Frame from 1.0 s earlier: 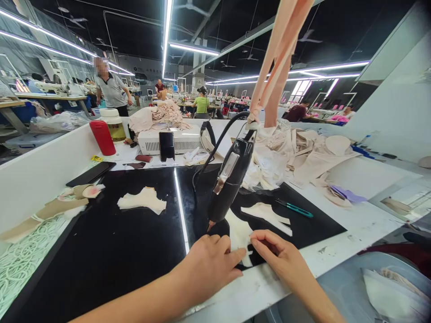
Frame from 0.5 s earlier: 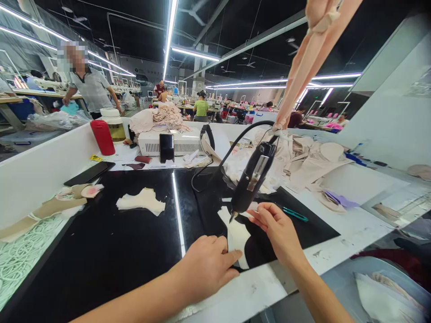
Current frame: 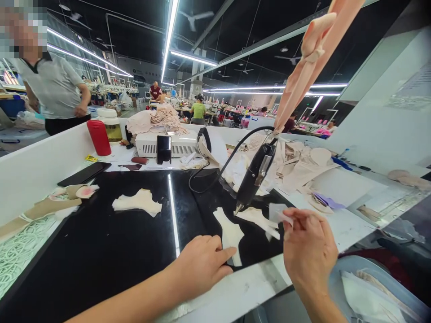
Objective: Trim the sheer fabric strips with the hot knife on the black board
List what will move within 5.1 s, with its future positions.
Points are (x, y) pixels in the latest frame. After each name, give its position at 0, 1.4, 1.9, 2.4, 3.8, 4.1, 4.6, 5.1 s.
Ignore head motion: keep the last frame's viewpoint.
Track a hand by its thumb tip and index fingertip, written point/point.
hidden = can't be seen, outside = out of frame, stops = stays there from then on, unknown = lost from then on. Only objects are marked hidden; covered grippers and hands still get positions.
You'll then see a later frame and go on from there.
sheer fabric strip: (279, 214) (170, 261) (161, 262) (164, 283) (159, 256) stops
left hand: (230, 268)/(234, 252) (166, 249)/(162, 250) (160, 249)/(155, 251) (162, 274)/(158, 274) (144, 268)/(146, 271) (144, 267)/(146, 269) stops
right hand: (303, 212)/(297, 215) (194, 257)/(194, 268) unknown

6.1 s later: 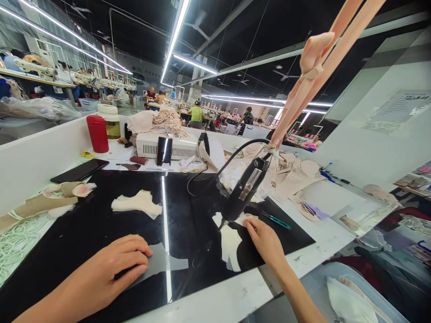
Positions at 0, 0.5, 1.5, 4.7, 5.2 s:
sheer fabric strip: (247, 218) (247, 218) (266, 219) (113, 290) (125, 280)
left hand: (143, 267)/(143, 275) (143, 266)/(144, 274) (143, 265)/(144, 275) (125, 301)/(119, 307) (155, 274)/(149, 272)
right hand: (241, 223)/(243, 221) (241, 223)/(243, 221) (273, 209)/(272, 209) unknown

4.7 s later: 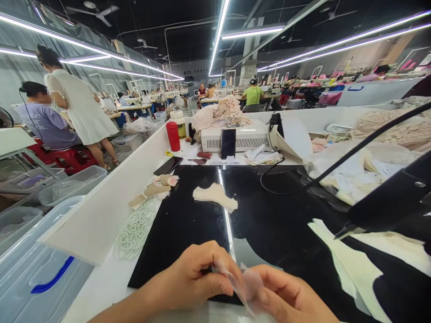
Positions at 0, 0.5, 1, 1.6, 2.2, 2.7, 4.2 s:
sheer fabric strip: (241, 285) (247, 280) (249, 262) (248, 259) (246, 258) stops
left hand: (231, 288)/(222, 288) (250, 271)/(238, 264) (242, 256)/(239, 258) (241, 248)/(230, 246) (234, 249)/(232, 260) (230, 254)/(234, 261) (231, 256)/(234, 257)

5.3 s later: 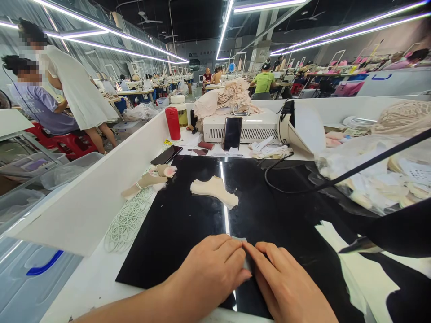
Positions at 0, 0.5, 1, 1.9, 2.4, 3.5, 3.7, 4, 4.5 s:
black electric hot knife: (404, 231) (404, 231) (394, 218) (339, 199) (330, 198) (403, 251) (430, 270) outside outside
sheer fabric strip: (245, 255) (245, 255) (245, 255) (245, 255) (245, 255) (254, 269) stops
sheer fabric strip: (245, 255) (256, 272) stops
left hand: (255, 274)/(247, 255) (260, 295)/(248, 264) (258, 295)/(244, 271) (260, 296)/(246, 266) (260, 297)/(246, 269) (258, 291)/(252, 268) stops

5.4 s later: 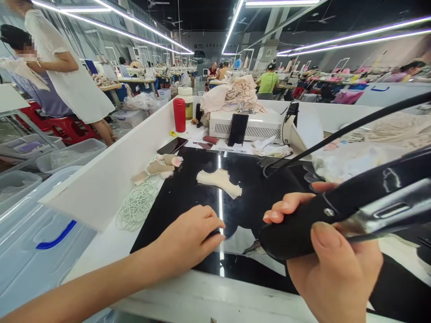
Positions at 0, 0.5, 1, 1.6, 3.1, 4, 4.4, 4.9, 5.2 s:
black electric hot knife: (347, 208) (303, 203) (300, 203) (299, 209) (286, 219) (328, 210) (317, 207) (309, 208) (307, 216)
sheer fabric strip: (242, 242) (234, 244) (231, 250) (231, 250) (231, 250) (246, 252) stops
sheer fabric strip: (242, 242) (234, 244) (231, 250) (231, 250) (231, 250) (246, 252) stops
left hand: (219, 235)/(224, 233) (215, 251)/(219, 244) (217, 249)/(217, 252) (219, 250)/(219, 249) (213, 252)/(217, 253) (227, 262)/(243, 239) (230, 272)/(251, 240) (233, 281)/(250, 240) (234, 284)/(251, 240)
right hand: (309, 213)/(316, 192) (272, 206)/(283, 187) (263, 208)/(276, 187) (264, 214)/(276, 192) (259, 222)/(275, 198) (300, 203)/(316, 187) (291, 200)/(307, 185) (283, 201)/(300, 187) (285, 207)/(303, 191)

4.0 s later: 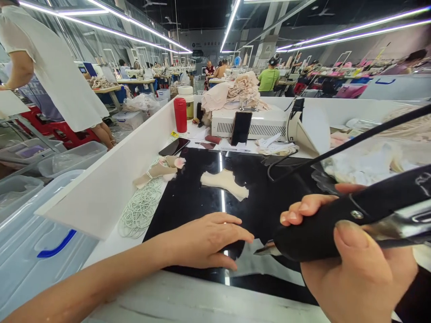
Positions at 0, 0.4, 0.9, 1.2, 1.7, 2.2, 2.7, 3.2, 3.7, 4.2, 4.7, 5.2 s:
black electric hot knife: (357, 220) (344, 216) (333, 217) (334, 227) (333, 244) (337, 241) (376, 221) (365, 222) (340, 226) (332, 240) (333, 263) (373, 234)
sheer fabric strip: (257, 260) (255, 260) (255, 260) (255, 260) (255, 260) (255, 260) (244, 249) (238, 253) (238, 256) (238, 256) (238, 256) (250, 238)
sheer fabric strip: (257, 260) (255, 260) (255, 260) (255, 260) (255, 260) (255, 260) (244, 249) (238, 253) (238, 256) (238, 256) (238, 256) (250, 238)
left hand: (237, 270)/(253, 245) (240, 281)/(261, 247) (243, 291)/(260, 246) (244, 295)/(261, 246) (246, 298)/(261, 244) (244, 301)/(260, 250) (221, 231)/(221, 236) (243, 293)/(252, 250) (240, 293)/(254, 251) (237, 293)/(253, 251) (238, 294)/(255, 250) (241, 266)/(243, 252)
right hand: (323, 212)/(338, 192) (313, 208)/(328, 190) (302, 208)/(319, 192) (309, 218)/(324, 197) (319, 250)/(320, 212) (322, 245)/(323, 208) (341, 214)/(360, 195) (322, 219)/(330, 200) (310, 220)/(323, 201) (312, 238)/(322, 210) (313, 261)/(321, 223) (340, 225)/(365, 204)

